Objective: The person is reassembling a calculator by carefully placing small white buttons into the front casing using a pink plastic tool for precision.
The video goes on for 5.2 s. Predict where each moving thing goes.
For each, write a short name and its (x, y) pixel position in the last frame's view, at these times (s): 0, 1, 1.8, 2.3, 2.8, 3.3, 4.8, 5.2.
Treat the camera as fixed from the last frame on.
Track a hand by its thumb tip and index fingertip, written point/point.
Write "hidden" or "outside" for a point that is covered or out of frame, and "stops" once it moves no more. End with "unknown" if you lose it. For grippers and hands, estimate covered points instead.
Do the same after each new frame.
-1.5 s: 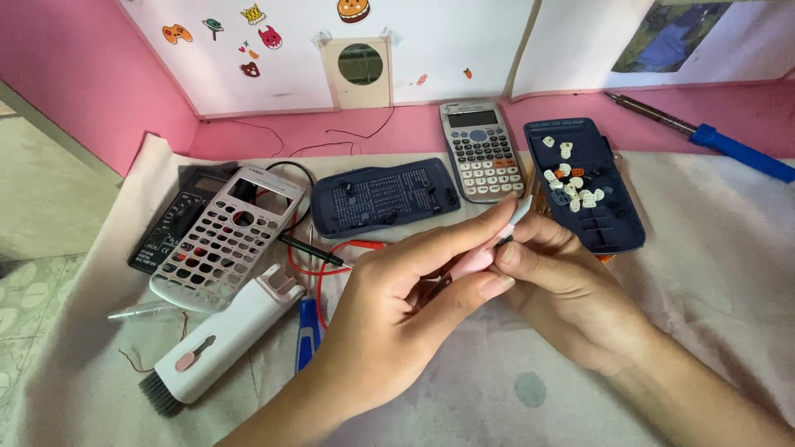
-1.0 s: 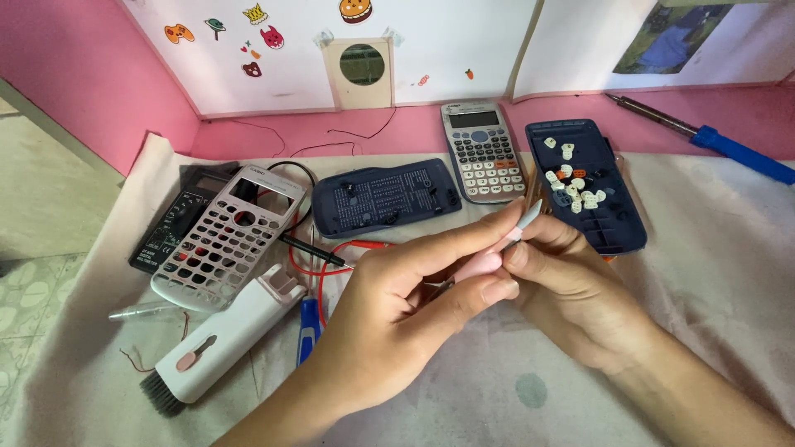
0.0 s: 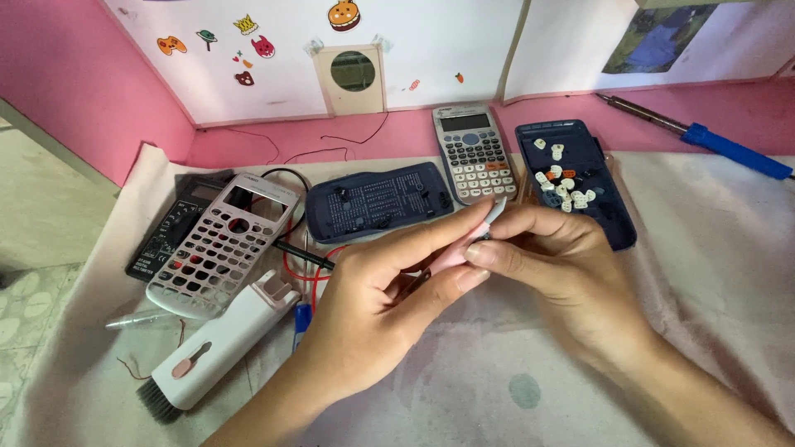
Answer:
pink cleaning pen with grey tip: (455, 252) (421, 250) (450, 253) (435, 257) (414, 251) (430, 251) stops
small black calculator button: (483, 237) (478, 225) (487, 231) (478, 239) (461, 246) (465, 234) (463, 229) (462, 227)
left hand: (476, 275)/(481, 206) (460, 264)/(465, 239) (472, 268)/(483, 195) (470, 266)/(477, 225) (460, 256)/(445, 251) (463, 260)/(464, 188) (457, 260)/(458, 193) (457, 256)/(457, 193)
right hand: (477, 252)/(484, 246) (487, 231)/(470, 240) (493, 238)/(483, 232) (484, 240)/(470, 228) (471, 249)/(437, 248) (480, 237)/(450, 238) stops

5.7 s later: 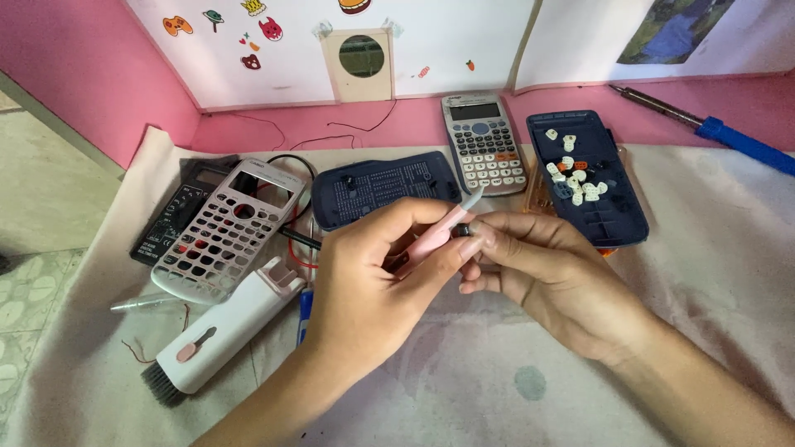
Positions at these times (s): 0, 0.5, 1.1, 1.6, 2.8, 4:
pink cleaning pen with grey tip: (431, 238) (436, 250) (462, 237) (465, 235) (467, 232) (461, 237)
small black calculator button: (462, 230) (474, 223) (489, 216) (490, 208) (487, 228) (484, 221)
left hand: (473, 241)/(464, 231) (451, 241)/(446, 241) (486, 251)/(489, 186) (485, 253)/(484, 187) (484, 247)/(490, 178) (479, 245)/(495, 183)
right hand: (484, 235)/(453, 234) (467, 247)/(451, 248) (492, 220)/(484, 239) (493, 220)/(491, 242) (500, 234)/(495, 204) (496, 220)/(492, 227)

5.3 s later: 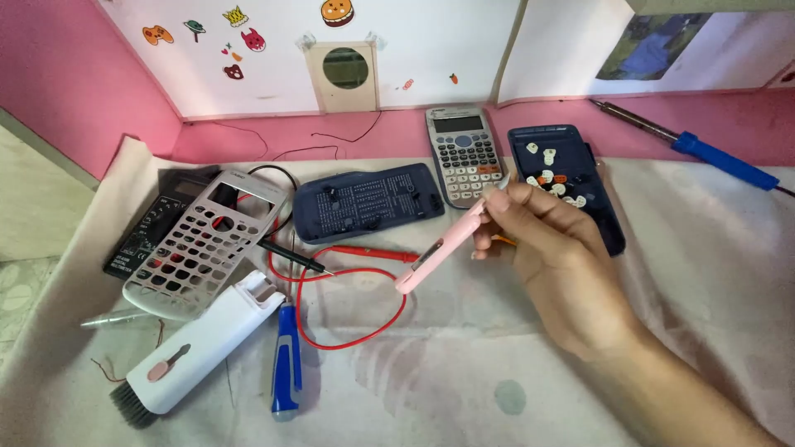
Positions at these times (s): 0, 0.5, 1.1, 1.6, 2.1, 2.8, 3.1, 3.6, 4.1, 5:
pink cleaning pen with grey tip: (450, 242) (543, 201) (590, 179) (600, 198) (574, 202) (544, 205) (530, 212) (483, 255) (461, 263) (439, 256)
small black calculator button: (371, 222) (371, 222) (371, 222) hidden hidden hidden hidden (421, 220) (417, 230) (412, 238)
right hand: (498, 200)/(487, 216) (588, 141)/(566, 159) (566, 138)/(567, 145) (568, 168)/(576, 184) (553, 145)/(540, 157) (541, 155)/(507, 155) (525, 169)/(508, 199) (483, 211)/(439, 215) (455, 266)/(441, 214) (432, 290)/(430, 238)

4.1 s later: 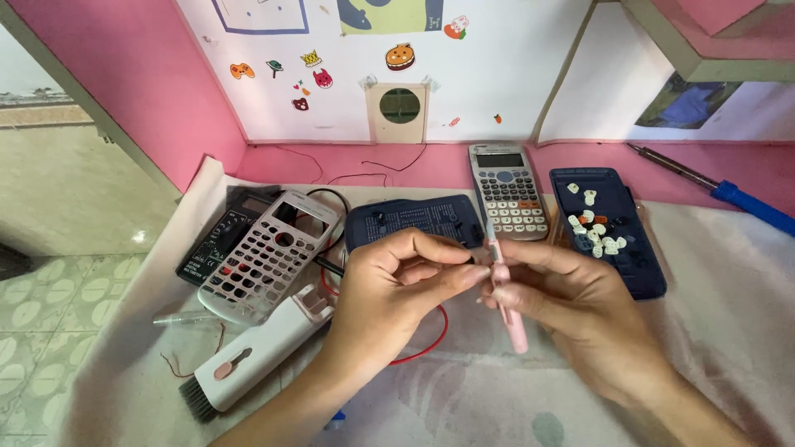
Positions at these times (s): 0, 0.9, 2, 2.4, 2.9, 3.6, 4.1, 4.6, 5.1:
pink cleaning pen with grey tip: (506, 293) (487, 285) (504, 269) (496, 276) (486, 268) (487, 276) stops
small black calculator button: (472, 261) (466, 268) (457, 241) (457, 240) (466, 251) (471, 257) (468, 256) (471, 260) (465, 256)
left hand: (476, 277)/(465, 266) (475, 278)/(424, 279) (448, 253)/(456, 232) (447, 252)/(454, 229) (458, 263)/(460, 241) (463, 269)/(424, 260) (460, 265)/(420, 254) (463, 266)/(422, 262) (462, 267)/(427, 260)
right hand: (501, 295)/(488, 246) (478, 317)/(479, 268) (506, 273)/(484, 236) (493, 280)/(473, 250) (491, 291)/(481, 256) (488, 300)/(483, 271) stops

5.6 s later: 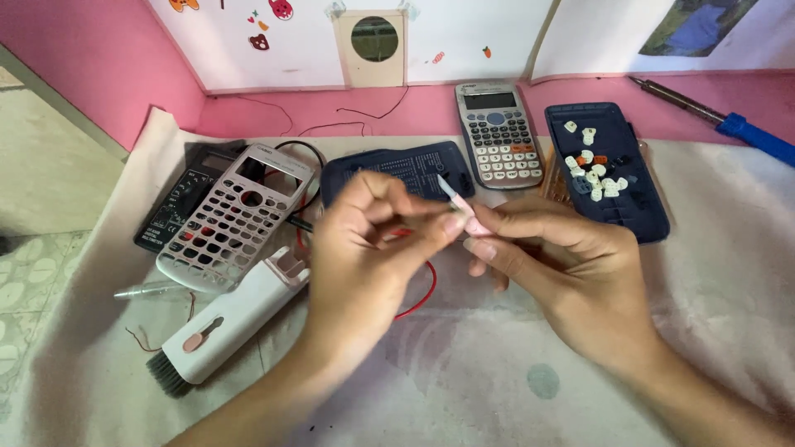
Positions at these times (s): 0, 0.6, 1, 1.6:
small black calculator button: (458, 212) (459, 210) (450, 199) (450, 199)
left hand: (451, 217)/(409, 209) (450, 216)/(408, 208) (442, 209)/(393, 206) (447, 209)/(415, 198)

